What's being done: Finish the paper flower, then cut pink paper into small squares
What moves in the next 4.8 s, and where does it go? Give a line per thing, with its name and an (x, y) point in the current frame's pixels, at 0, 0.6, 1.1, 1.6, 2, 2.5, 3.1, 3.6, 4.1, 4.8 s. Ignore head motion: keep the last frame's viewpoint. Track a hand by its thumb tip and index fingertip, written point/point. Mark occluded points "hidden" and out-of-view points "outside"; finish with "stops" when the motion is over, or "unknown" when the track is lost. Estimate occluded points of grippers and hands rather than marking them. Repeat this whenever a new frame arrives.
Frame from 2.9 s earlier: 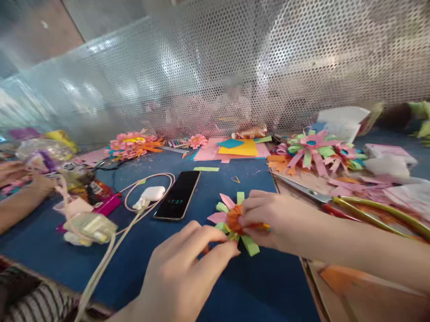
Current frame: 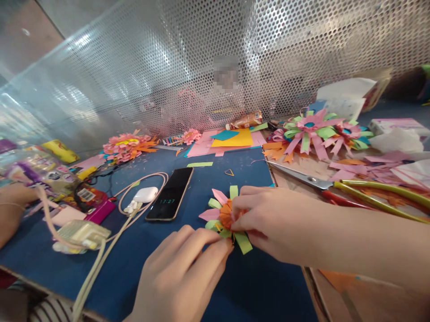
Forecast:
orange paper flower with green loops and blue tails: (229, 215) (230, 215) (230, 214) (233, 215) (232, 217) (262, 201) (266, 198) stops
left hand: (224, 251)/(232, 247) (230, 254)/(234, 246) (240, 287)/(237, 247) (223, 253)/(216, 245) (203, 226)/(203, 207) (239, 178)/(243, 160) (248, 174)/(242, 172) (264, 189)/(251, 173) (266, 189)/(251, 170) (252, 183)/(243, 165)
right hand: (250, 232)/(244, 240) (250, 232)/(241, 238) (250, 239)/(245, 241) (243, 196)/(231, 197) (258, 186)/(248, 174) (284, 206)/(273, 198) (292, 200)/(280, 199) (293, 200)/(275, 195) (302, 200)/(276, 197) (293, 203)/(284, 200)

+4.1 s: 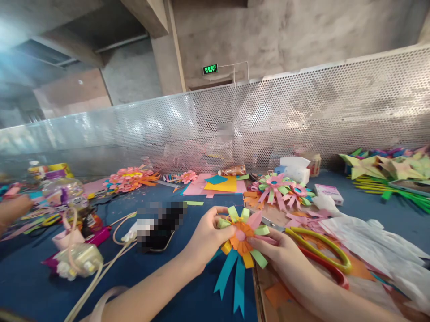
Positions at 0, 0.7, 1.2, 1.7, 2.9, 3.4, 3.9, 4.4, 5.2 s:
left hand: (239, 227)/(231, 213) (230, 221)/(225, 208) (229, 220)/(230, 219) (229, 217)/(230, 219) (229, 216)/(231, 216) (229, 218)/(232, 218) (218, 205)/(222, 200) (230, 218)/(232, 217) (228, 215)/(230, 221)

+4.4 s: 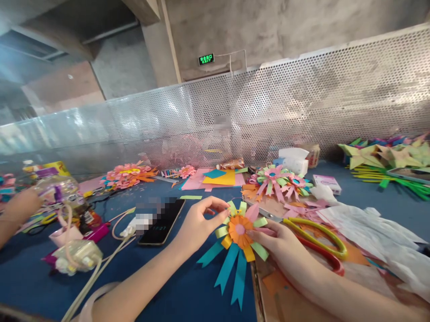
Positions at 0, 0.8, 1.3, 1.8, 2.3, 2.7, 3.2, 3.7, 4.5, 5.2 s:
orange paper flower with green loops and blue tails: (240, 229) (240, 229) (244, 226) (243, 226) (246, 223) (253, 213) (251, 217) stops
thin folded yellow paper strip: hidden hidden (214, 206) (213, 203) (215, 189) (236, 204) (239, 209) stops
left hand: (227, 211)/(229, 210) (225, 208)/(228, 213) (212, 200)/(214, 201) (212, 202)/(213, 205) (213, 188)/(214, 184) (235, 208)/(237, 203) (239, 214)/(242, 213) (238, 214)/(240, 214) (237, 212)/(238, 212) (234, 211)/(233, 211)
right hand: (246, 228)/(245, 227) (247, 229)/(245, 227) (249, 224)/(248, 224) (249, 224)/(248, 223) (254, 222)/(253, 223) (263, 216)/(262, 214) (260, 218)/(260, 217) stops

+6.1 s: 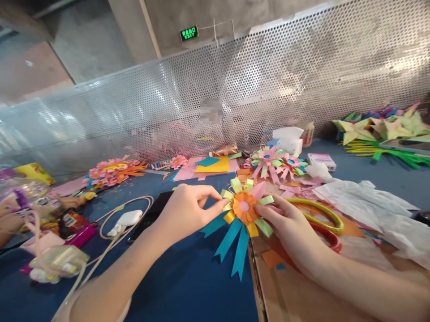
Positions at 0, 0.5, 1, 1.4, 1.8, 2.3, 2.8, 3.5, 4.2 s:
orange paper flower with green loops and blue tails: (244, 207) (243, 207) (244, 207) (244, 207) (244, 207) (244, 207) (245, 207) (240, 235) (218, 227)
left hand: (225, 202)/(217, 207) (225, 199)/(220, 205) (225, 198)/(219, 205) (226, 200)/(219, 206) (226, 200)/(220, 207) (224, 200)/(219, 207) (227, 200)/(220, 207) (221, 196)/(213, 207) (216, 195)/(227, 202)
right hand: (256, 203)/(252, 199) (257, 205)/(253, 202) (257, 204)/(254, 204) (258, 204)/(254, 205) (257, 204)/(253, 204) (258, 204)/(255, 205) (257, 204)/(254, 203) (245, 223)/(245, 224) (221, 235)/(218, 234)

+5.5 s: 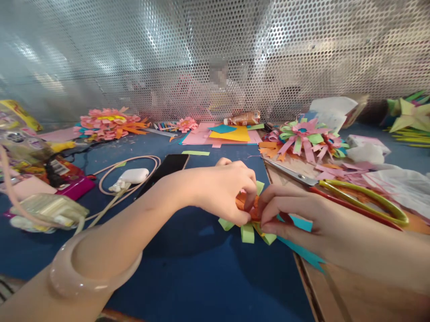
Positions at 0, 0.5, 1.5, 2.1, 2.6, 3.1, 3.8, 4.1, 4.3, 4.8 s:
left hand: (247, 219)/(245, 216) (244, 215)/(244, 216) (244, 214)/(245, 217) (243, 207)/(244, 215) (235, 202)/(246, 217) (234, 199)/(250, 206) (233, 197)/(251, 207) (234, 211)/(255, 207) (236, 209)/(254, 211) (239, 187)/(257, 198)
right hand: (265, 228)/(264, 237) (266, 228)/(267, 234) (252, 224)/(253, 232) (260, 225)/(258, 221) (264, 223)/(252, 225) (264, 217)/(246, 223) (266, 224)/(246, 227) (271, 218)/(255, 222) (270, 221)/(255, 226) (287, 191)/(272, 185)

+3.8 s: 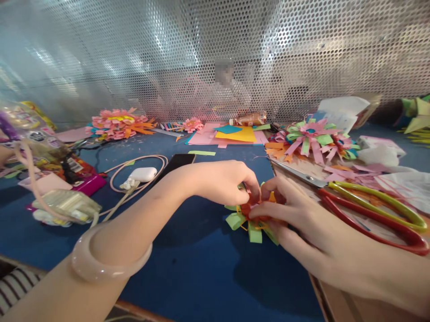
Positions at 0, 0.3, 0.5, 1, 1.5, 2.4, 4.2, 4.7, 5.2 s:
yellow glue gun: (82, 147) (82, 147) (82, 147) (82, 147) (82, 147) (82, 147) hidden (162, 85) hidden
left hand: (241, 196)/(259, 206) (243, 210)/(263, 207) (244, 208)/(262, 211) (247, 186)/(265, 198) (243, 170)/(249, 172) (253, 170)/(247, 172) unknown
right hand: (275, 223)/(255, 226) (280, 218)/(264, 221) (279, 221)/(263, 226) (296, 191)/(281, 185) (291, 183)/(280, 181) (289, 185)/(278, 182) (276, 184)/(269, 190) (242, 145)/(231, 142) unknown

